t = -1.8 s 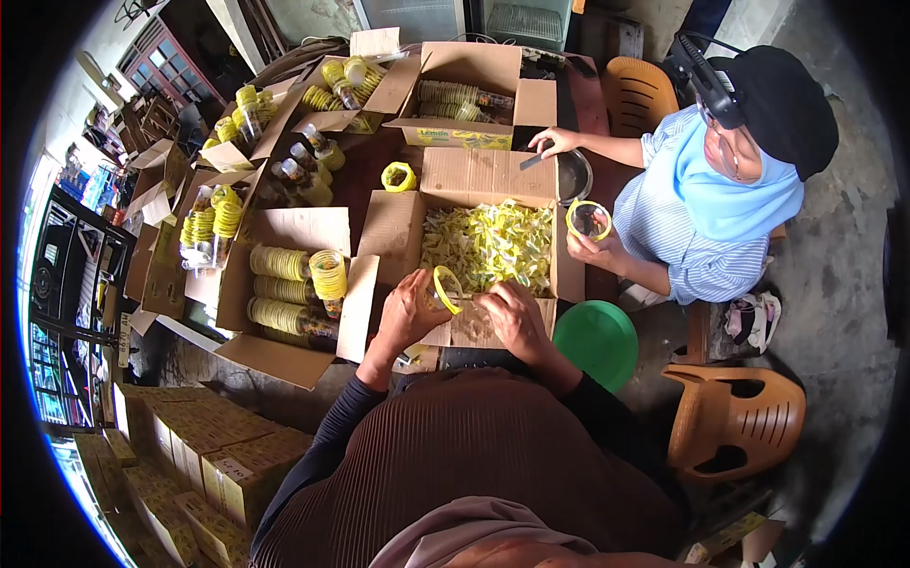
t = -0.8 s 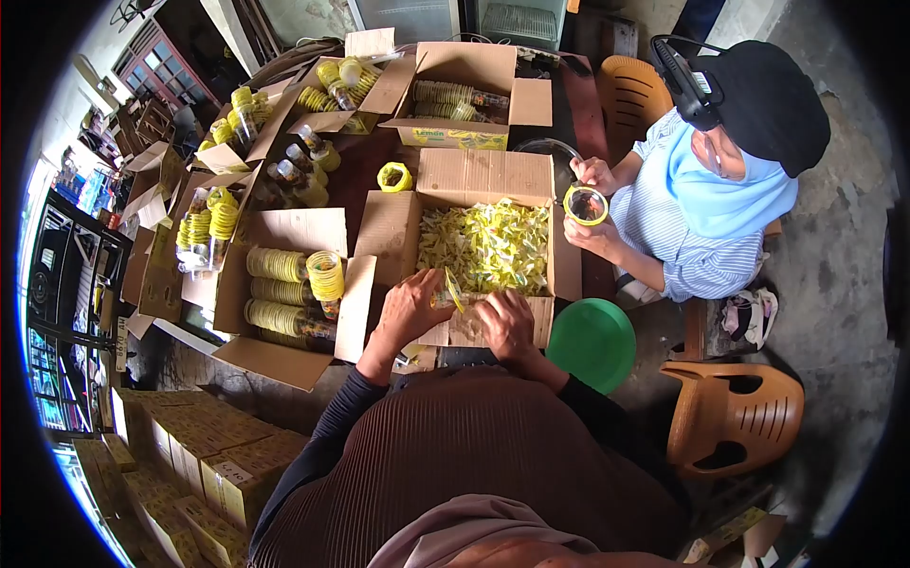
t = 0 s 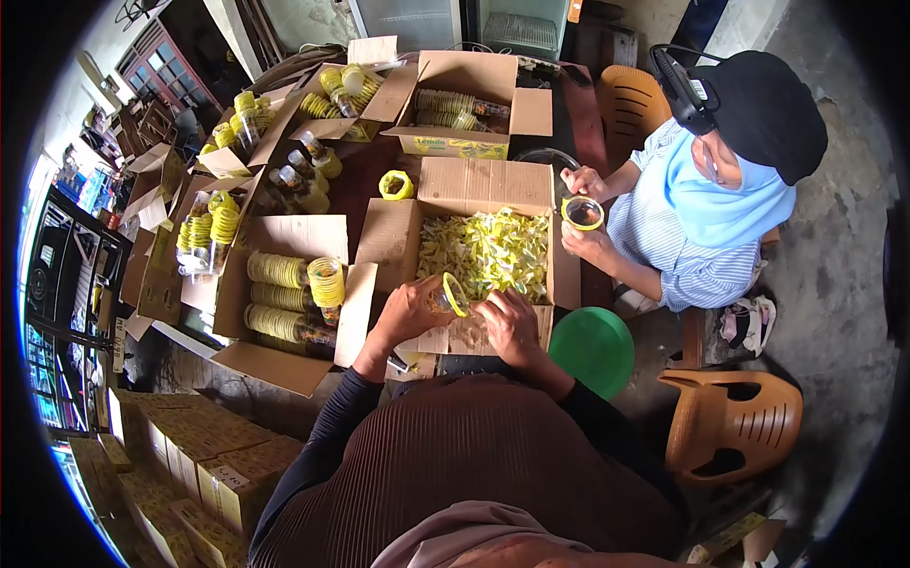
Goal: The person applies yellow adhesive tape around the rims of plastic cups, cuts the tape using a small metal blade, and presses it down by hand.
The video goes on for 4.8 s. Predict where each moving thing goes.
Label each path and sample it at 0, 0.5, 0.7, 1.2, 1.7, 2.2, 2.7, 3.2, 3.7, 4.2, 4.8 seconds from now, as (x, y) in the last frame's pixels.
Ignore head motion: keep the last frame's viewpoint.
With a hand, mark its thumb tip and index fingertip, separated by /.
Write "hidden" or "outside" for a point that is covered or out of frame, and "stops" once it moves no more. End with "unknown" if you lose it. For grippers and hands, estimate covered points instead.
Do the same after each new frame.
clear plastic cup with yellow rim: (445, 297) (450, 299) (439, 294) (449, 308) (460, 317) (437, 311) (437, 311) (449, 314) (461, 320) (396, 297) (383, 293)
small metal blade: (469, 302) (477, 302) (483, 295) (469, 298) (479, 305) (487, 311) stops
left hand: (454, 312)/(444, 279) (453, 316)/(446, 275) (443, 305)/(430, 271) (455, 321)/(440, 284) (467, 332)/(453, 298) (456, 319)/(431, 287) (450, 324)/(424, 284) (457, 321)/(451, 281) (470, 331)/(448, 291) (417, 304)/(380, 274) (394, 303)/(374, 270)
right hand: (488, 315)/(480, 305) (496, 311)/(487, 302) (496, 302)/(494, 296) (471, 296)/(482, 291) (466, 296)/(471, 293) (484, 283)/(492, 283) (491, 271)/(497, 251) (456, 300)/(470, 297) (471, 298)/(476, 300) (520, 270)/(519, 274) (493, 296)/(506, 259)

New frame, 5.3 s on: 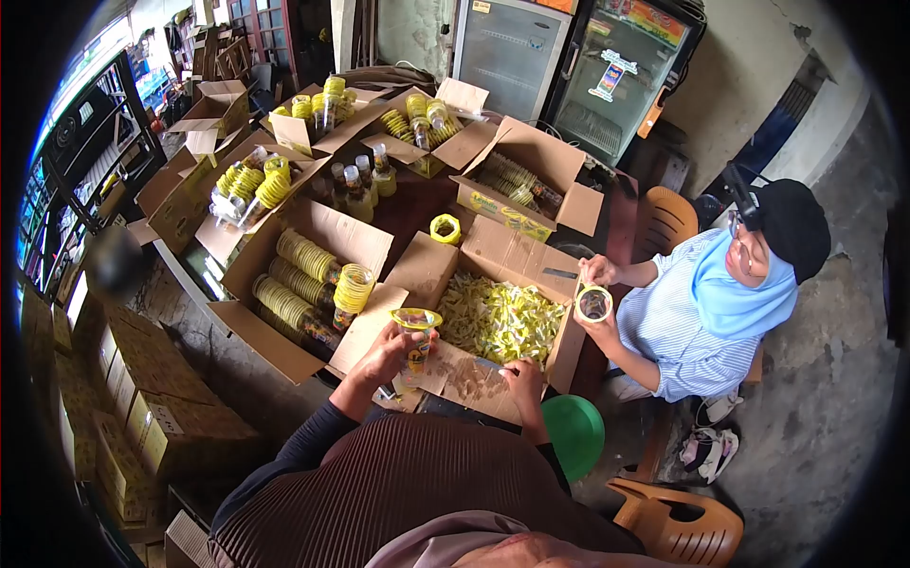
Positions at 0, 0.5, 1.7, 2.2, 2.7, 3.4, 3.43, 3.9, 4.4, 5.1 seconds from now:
clear plastic cup with yellow rim: (417, 332) (454, 327) (465, 340) (458, 344) (458, 350) (464, 360) (464, 360) (461, 363) (472, 364) (468, 361)
small metal blade: (492, 365) (515, 348) (498, 363) (489, 366) (481, 365) (491, 369) (490, 370) (493, 367) stops
left hand: (417, 331)/(426, 314) (458, 348)/(447, 300) (468, 351)/(467, 315) (462, 360)/(458, 317) (458, 366)/(456, 318) (472, 376)/(467, 343) (472, 377)/(467, 345) (467, 379)/(467, 344) (470, 384)/(479, 352) (467, 371)/(460, 328)
right hand: (499, 368)/(507, 361) (520, 363)/(524, 355) (507, 378)/(502, 367) (502, 381)/(495, 369) (488, 374)/(492, 370) (506, 382)/(502, 371) stops

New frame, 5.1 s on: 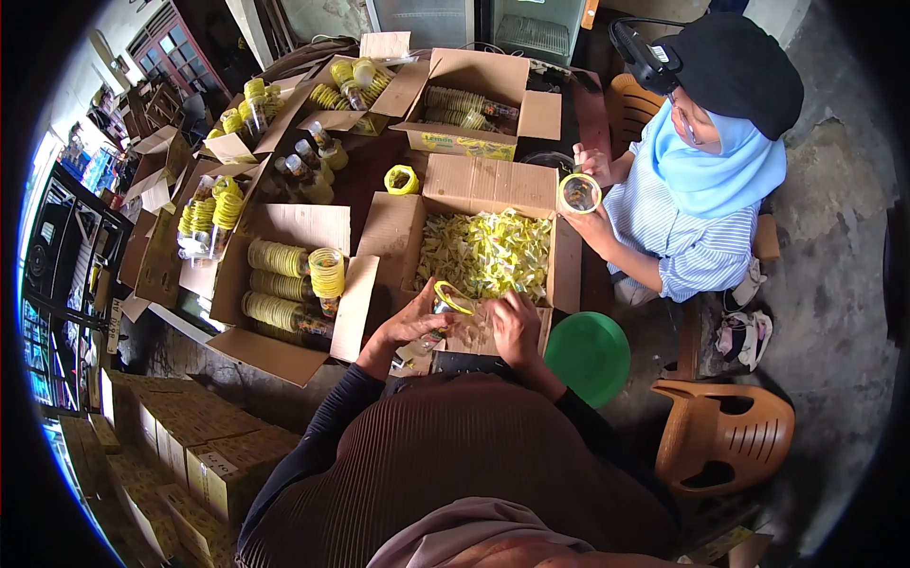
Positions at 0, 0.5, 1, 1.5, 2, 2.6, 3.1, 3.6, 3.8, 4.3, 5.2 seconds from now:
clear plastic cup with yellow rim: (448, 305) (452, 300) (443, 315) (449, 311) (454, 305) (458, 298) (457, 299) (448, 300) (451, 305) (461, 322) (432, 311)
small metal blade: (475, 300) (482, 303) (479, 308) (479, 302) (482, 305) (486, 304) (488, 299) (486, 310) stops
left hand: (446, 317)/(434, 273) (462, 314)/(459, 286) (450, 308)/(456, 296) (451, 312)/(460, 296) (469, 322)/(448, 281) (465, 314)/(445, 280) (460, 316)/(447, 280) (459, 315)/(438, 278) (458, 321)/(440, 284) (459, 343)/(454, 298) (453, 329)/(428, 290)
right hand: (495, 310)/(487, 300) (502, 312)/(494, 303) (496, 313)/(489, 306) (495, 312)/(492, 305) (496, 315)/(492, 311) (502, 311)/(500, 306) (503, 307)/(504, 301) (502, 313)/(510, 307) (493, 304)/(505, 300) (468, 308)/(479, 307) (493, 284)/(507, 291)

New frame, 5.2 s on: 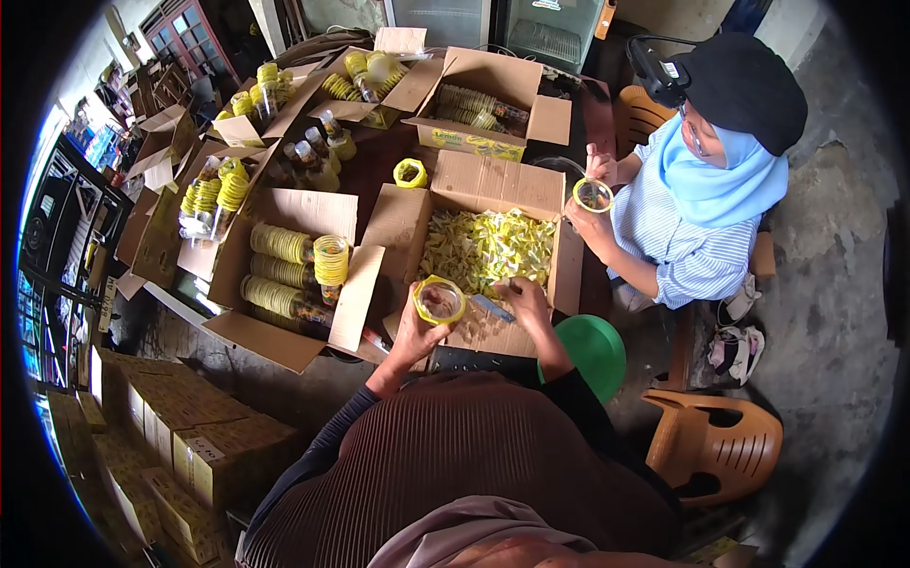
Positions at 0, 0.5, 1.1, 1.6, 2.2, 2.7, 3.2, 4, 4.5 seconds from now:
clear plastic cup with yellow rim: (438, 302) (423, 308) (435, 309) (434, 281) (459, 282) stops
small metal blade: (492, 308) (492, 308) (489, 300) (495, 276) (491, 285) (489, 289) stops
left hand: (458, 321)/(435, 282) (433, 322)/(427, 290) (444, 328)/(441, 294) (454, 296)/(433, 265) (475, 297)/(457, 268) (472, 292)/(455, 266) (462, 296)/(459, 272) (460, 302)/(452, 275) (442, 301)/(459, 268)
right hand: (498, 280)/(511, 289) (516, 276)/(520, 269) (493, 308)/(502, 297) (499, 292)/(504, 284) (494, 294)/(498, 286) (498, 293)/(502, 284) (496, 300)/(500, 290) stops

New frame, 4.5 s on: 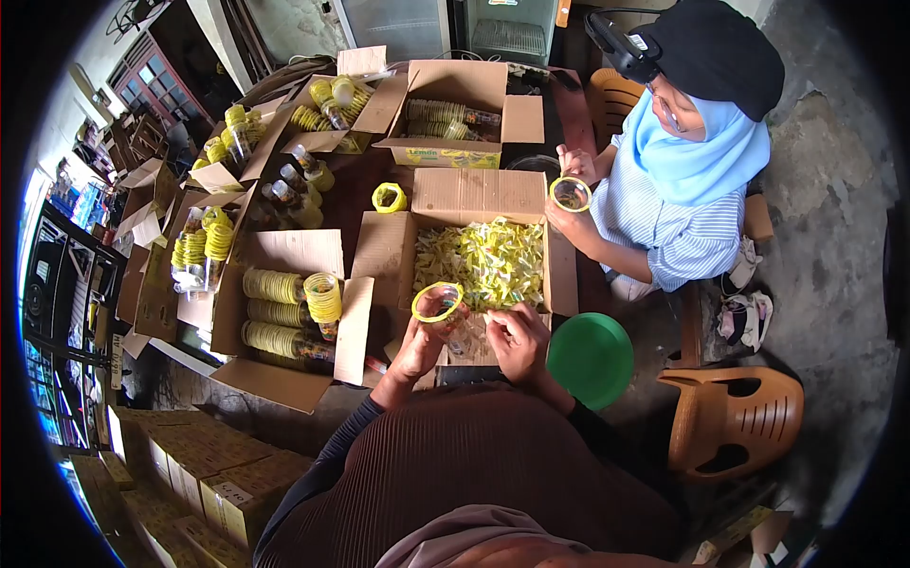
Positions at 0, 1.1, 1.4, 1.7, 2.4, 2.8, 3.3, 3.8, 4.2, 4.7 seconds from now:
clear plastic cup with yellow rim: (438, 305) (450, 308) (453, 309) (459, 313) (463, 318) (456, 319) (448, 314) (457, 321) (460, 326) (434, 326)
small metal blade: (476, 312) (482, 312) (478, 310) (481, 300) (490, 304) (486, 307) (483, 316) (489, 299) (483, 308) (477, 330)
left hand: (430, 326)/(444, 289) (463, 331)/(438, 286) (464, 330)/(443, 286) (467, 335)/(453, 294) (472, 342)/(464, 298) (471, 338)/(450, 294) (468, 333)/(439, 294) (469, 341)/(442, 296) (471, 347)/(457, 302) (445, 346)/(433, 303)

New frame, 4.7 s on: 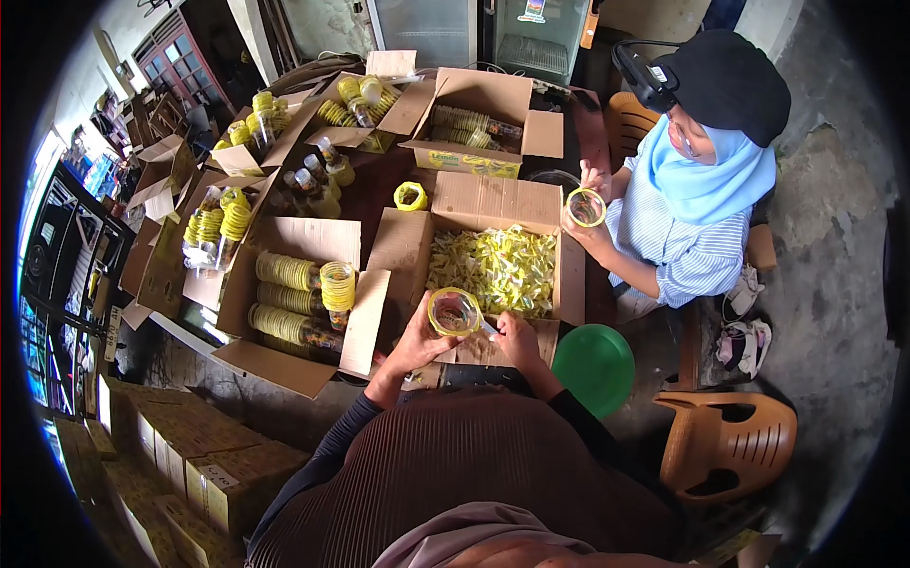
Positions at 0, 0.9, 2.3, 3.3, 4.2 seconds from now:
clear plastic cup with yellow rim: (452, 314) (419, 320) (431, 301) (451, 300) (460, 320)
small metal blade: (488, 328) (494, 334) (467, 307) (478, 294) hidden
left hand: (461, 334)/(453, 292) (410, 311)/(429, 295) (446, 312)/(434, 288) (466, 311)/(446, 294) (485, 331)/(453, 302)
right hand: (490, 332)/(500, 325) (511, 297)/(511, 310) (478, 319)/(482, 312) (485, 308)/(490, 302) (489, 306)/(492, 299)

